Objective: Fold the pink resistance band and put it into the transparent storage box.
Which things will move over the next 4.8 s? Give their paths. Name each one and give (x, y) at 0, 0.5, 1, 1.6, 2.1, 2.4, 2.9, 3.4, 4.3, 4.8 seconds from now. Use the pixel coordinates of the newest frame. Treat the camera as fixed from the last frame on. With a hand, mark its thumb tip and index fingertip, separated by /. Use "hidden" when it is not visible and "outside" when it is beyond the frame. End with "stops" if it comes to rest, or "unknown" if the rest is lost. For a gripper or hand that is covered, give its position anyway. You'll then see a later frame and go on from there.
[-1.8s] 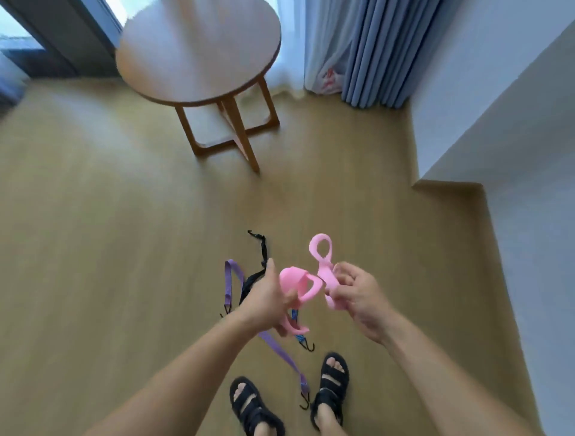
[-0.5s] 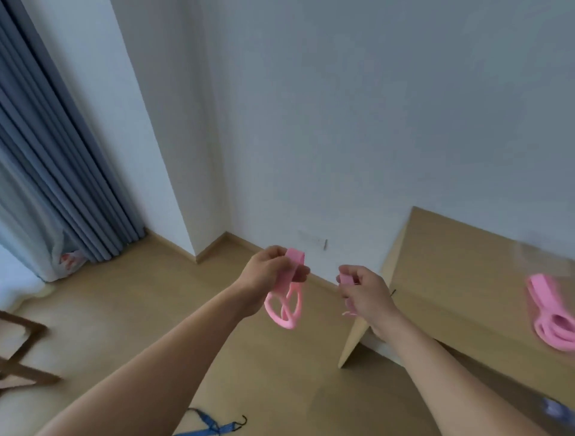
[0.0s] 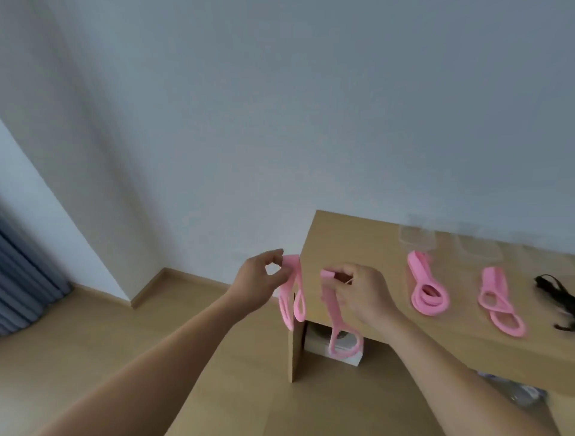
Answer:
pink resistance band: (291, 289) (440, 267) (511, 284) (542, 241) (570, 246) (554, 250) (513, 282) (499, 287) (502, 278) hidden
pink resistance band: (336, 315) (481, 298) (534, 276) (559, 237) outside (561, 247) (521, 282) (504, 288) (505, 277) hidden
left hand: (290, 269)/(289, 270) (424, 249)/(425, 254) (518, 266)/(517, 267) (532, 239)/(536, 237) (551, 231)/(546, 236) (534, 240)/(528, 245) (489, 275)/(492, 278) (475, 281)/(468, 278) (421, 263)/(410, 249) (234, 373)/(210, 354)
right hand: (324, 278)/(319, 269) (453, 250)/(456, 238) (535, 242)/(531, 241) (553, 222)/(551, 229) (556, 213)/(556, 214) (534, 242)/(530, 234) (507, 288)/(503, 293) (496, 288)/(495, 285) (444, 266)/(437, 263) (282, 342)/(271, 320)

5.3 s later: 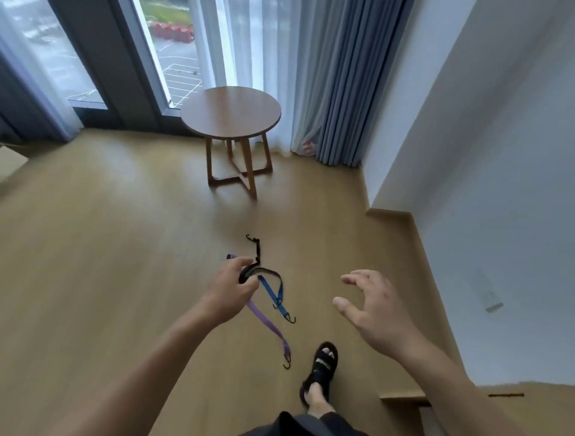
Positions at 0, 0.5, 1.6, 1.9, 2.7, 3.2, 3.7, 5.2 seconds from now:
purple bungee strap with hooks: (258, 313) (258, 313) (248, 300) (247, 304) (259, 269) (276, 216) (298, 103) (323, 95)
blue striped bungee strap with hooks: (271, 289) (271, 289) (261, 281) (260, 285) (268, 265) (261, 202) (334, 142) (341, 117)
black bungee strap with hooks: (252, 265) (252, 265) (252, 265) (252, 265) (252, 265) (252, 265) (288, 236) (311, 232)
left hand: (256, 277)/(253, 259) (253, 219)/(247, 212) (261, 302)/(251, 305) (256, 310)/(247, 309) (266, 281)/(265, 280) (279, 231)/(275, 229) (298, 122)/(298, 119) (331, 123)/(329, 121)
right hand: (334, 295)/(338, 274) (299, 216)/(298, 208) (269, 291)/(279, 280) (272, 296)/(272, 289) (268, 272)/(267, 267) (276, 204)/(273, 201) (329, 142)/(332, 142) (334, 73)/(344, 82)

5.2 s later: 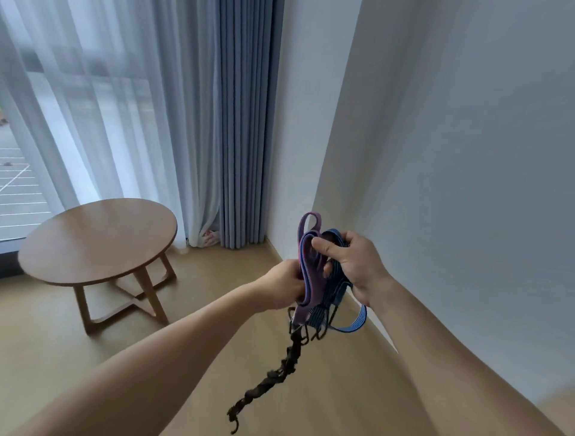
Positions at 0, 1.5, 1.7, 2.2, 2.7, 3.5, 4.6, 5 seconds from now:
purple bungee strap with hooks: (310, 270) (367, 255) (358, 247) (370, 262) (429, 274) outside outside outside
blue striped bungee strap with hooks: (338, 288) (394, 320) (377, 318) (380, 316) (450, 377) outside outside outside
black bungee strap with hooks: (283, 369) (331, 360) (326, 361) (348, 358) (375, 394) outside outside outside
left hand: (315, 285)/(317, 288) (343, 266)/(347, 264) (332, 253)/(335, 250) (345, 263)/(344, 265) (431, 292)/(432, 290) outside outside outside
right hand: (312, 241)/(321, 244) (372, 301)/(383, 301) (358, 311)/(380, 300) (380, 294)/(387, 289) (430, 346)/(444, 349) outside outside outside

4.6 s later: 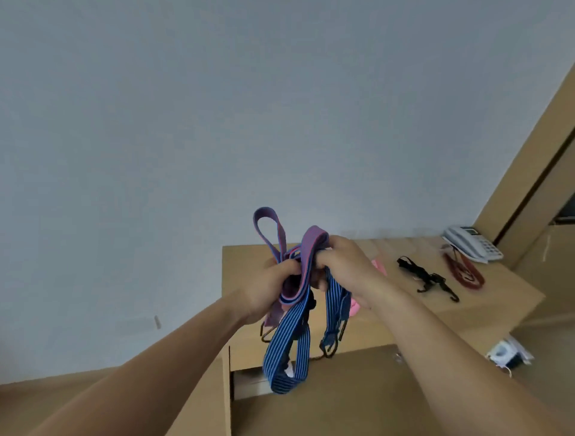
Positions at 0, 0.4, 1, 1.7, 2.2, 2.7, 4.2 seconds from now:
purple bungee strap with hooks: (296, 261) (322, 271) (448, 294) outside outside (525, 241) (465, 255)
blue striped bungee strap with hooks: (301, 319) (340, 312) (439, 338) (559, 326) outside (528, 267) (484, 275)
black bungee strap with hooks: (301, 325) (295, 357) (388, 359) (523, 330) (490, 288) (496, 263) (489, 246)
left hand: (305, 272)/(314, 285) (330, 289)/(327, 293) (450, 306)/(429, 302) (532, 301)/(516, 290) (512, 259)/(507, 264) (489, 230)/(491, 236) (473, 213)/(474, 212)
right hand: (315, 266)/(306, 265) (347, 259)/(345, 255) (429, 269)/(437, 273) (569, 269)/(562, 269) (560, 250)/(564, 253) (511, 229)/(509, 232) (486, 228)/(473, 236)

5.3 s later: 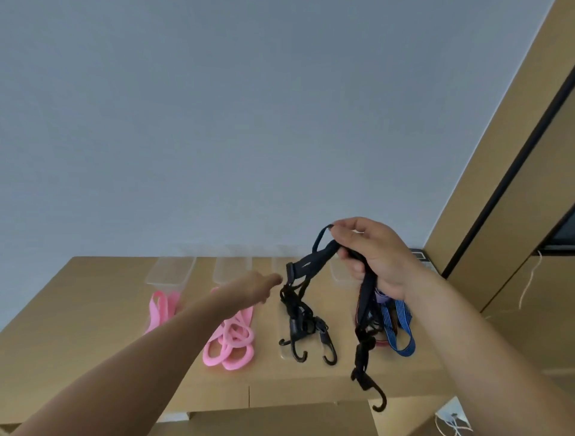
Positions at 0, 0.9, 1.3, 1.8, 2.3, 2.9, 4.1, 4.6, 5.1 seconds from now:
pink resistance band: (161, 312) (161, 312) (161, 312) (161, 312) (161, 312) (161, 312) (161, 312) (161, 312) (151, 329)
black bungee strap with hooks: (346, 265) (353, 277) (328, 275) (309, 255) (298, 290) (315, 307) (305, 314) stops
left hand: (279, 277)/(271, 294) (327, 249)/(353, 278) (326, 313)/(317, 299) (303, 239)/(304, 246) (290, 255)/(297, 262) (305, 308)/(311, 301) (251, 288)/(254, 277) (102, 317)/(114, 304) (125, 310)/(136, 298)
right hand: (335, 232)/(329, 232) (319, 213)/(322, 190) (369, 193)/(375, 177) (337, 233)/(330, 226) (279, 295)/(287, 281) (303, 310)/(304, 296) (283, 285)/(283, 273) (154, 321)/(160, 326) (155, 335)/(165, 332)

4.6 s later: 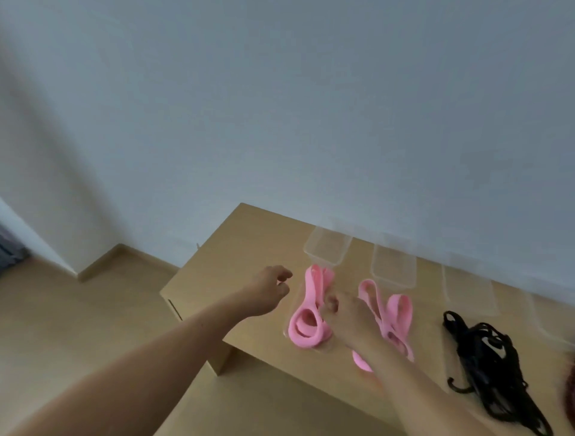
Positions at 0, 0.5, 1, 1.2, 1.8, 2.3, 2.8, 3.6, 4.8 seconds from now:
pink resistance band: (311, 307) (311, 305) (317, 274) (315, 243) (304, 215) (287, 213) (294, 211) (293, 216) (299, 215)
left hand: (282, 283)/(289, 272) (297, 281)/(303, 269) (295, 243)/(323, 229) (320, 193)/(331, 192) (321, 170)/(329, 172) (306, 155)/(308, 176) (302, 166)/(307, 165) (310, 172)/(311, 174) (311, 169)/(308, 174)
right hand: (324, 305)/(330, 313) (315, 314)/(323, 313) (332, 231)/(334, 234) (341, 192)/(335, 200) (354, 147)/(340, 168) (307, 164)/(309, 152) (321, 158)/(314, 166) (320, 173)/(315, 170) (315, 178)/(312, 171)

